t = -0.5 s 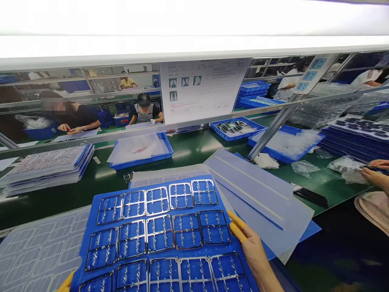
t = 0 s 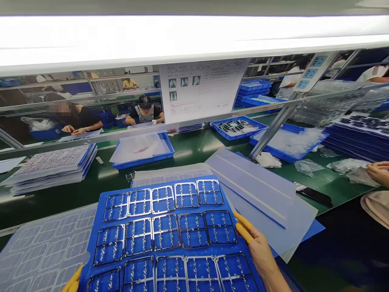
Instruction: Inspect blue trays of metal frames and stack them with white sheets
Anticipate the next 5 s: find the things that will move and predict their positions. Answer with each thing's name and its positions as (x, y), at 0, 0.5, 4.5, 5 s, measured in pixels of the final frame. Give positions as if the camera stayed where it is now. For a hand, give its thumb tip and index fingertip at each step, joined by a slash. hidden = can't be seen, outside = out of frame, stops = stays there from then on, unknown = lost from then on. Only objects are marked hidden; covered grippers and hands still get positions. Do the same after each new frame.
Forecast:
blue tray of metal frames: (167, 242) (179, 241) (187, 231) (182, 234)
right hand: (235, 223)/(231, 215) (242, 219)/(238, 211) (242, 217)/(246, 214) unknown

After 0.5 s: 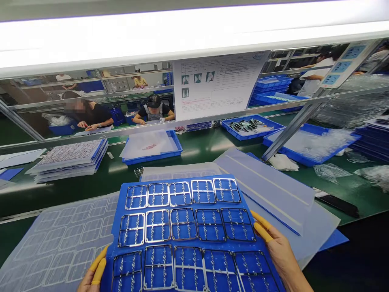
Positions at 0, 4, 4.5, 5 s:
blue tray of metal frames: (185, 237) (192, 227) (187, 230) (182, 233)
left hand: (107, 264)/(103, 251) (113, 254)/(115, 247) unknown
right hand: (253, 222)/(248, 213) (253, 220)/(257, 217) unknown

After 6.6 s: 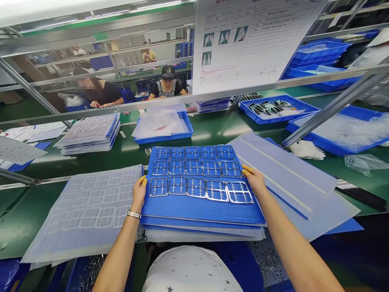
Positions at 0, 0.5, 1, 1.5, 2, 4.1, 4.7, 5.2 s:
translucent white sheet: (88, 209) (88, 209) (86, 211) (83, 214) (80, 210) (152, 186) (207, 187) (204, 179)
left hand: (145, 179)/(146, 175) (146, 185)/(147, 180) (84, 208)/(87, 204) (50, 224)/(49, 224) (49, 222)/(50, 221) (100, 182)/(107, 173) (149, 181)/(154, 174) (108, 201)/(114, 194)

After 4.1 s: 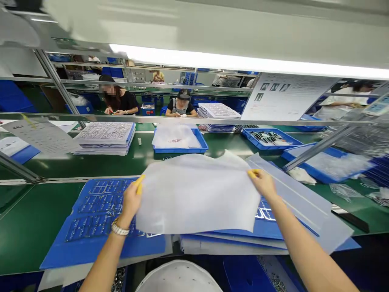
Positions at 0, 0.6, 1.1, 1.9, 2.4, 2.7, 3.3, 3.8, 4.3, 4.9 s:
translucent white sheet: (198, 195) (237, 202) (231, 194) stops
blue tray of metal frames with white lettering: (97, 219) (97, 219) (97, 219) (132, 221) (132, 219) (128, 214) (151, 207) (191, 202) (215, 212) (210, 213)
translucent white sheet: (64, 277) (64, 277) (64, 277) (64, 277) (64, 277) (64, 277) (78, 280) (116, 221) stops
left hand: (141, 185)/(144, 177) (182, 190)/(185, 184) (144, 208)/(148, 200) (61, 233)/(65, 231) (61, 225)/(65, 228) (41, 230)/(45, 233) (65, 220)/(67, 216) (131, 194)/(131, 190) (153, 192)/(152, 187) (147, 193)/(147, 186)
right hand: (249, 172)/(250, 173) (280, 196)/(279, 196) unknown

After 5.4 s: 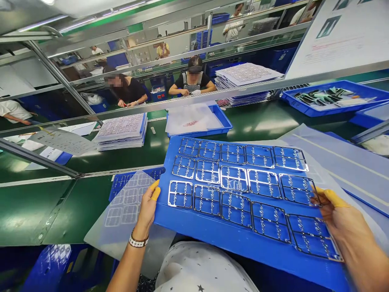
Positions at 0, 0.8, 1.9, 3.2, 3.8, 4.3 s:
blue tray of metal frames with white lettering: (234, 195) (215, 189) (194, 188) (210, 193) (227, 197) (240, 204)
left hand: (159, 187)/(160, 180) (147, 186)/(146, 181) (132, 190)/(130, 185) (144, 189)/(143, 183) (154, 191)/(153, 186) (161, 195)/(161, 187)
right hand: (315, 187)/(315, 188) (307, 181)/(298, 179) (271, 174)/(265, 172) (297, 183)/(290, 180) (311, 188)/(309, 188) (326, 192)/(323, 191)

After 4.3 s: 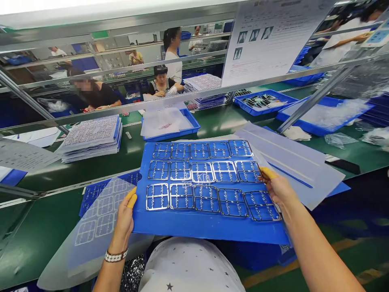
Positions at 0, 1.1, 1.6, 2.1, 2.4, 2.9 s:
blue tray of metal frames with white lettering: (204, 188) (217, 191) (216, 194) (210, 196) (203, 197) (193, 196)
left hand: (136, 194)/(137, 188) (147, 201)/(148, 193) (142, 211)/(144, 202) (135, 213)/(138, 207) (130, 211)/(132, 207) (122, 212)/(123, 209)
right hand: (257, 168)/(257, 167) (270, 177)/(269, 174) (276, 183)/(277, 179) (270, 182)/(270, 179) (264, 178)/(263, 175) (253, 174)/(251, 173)

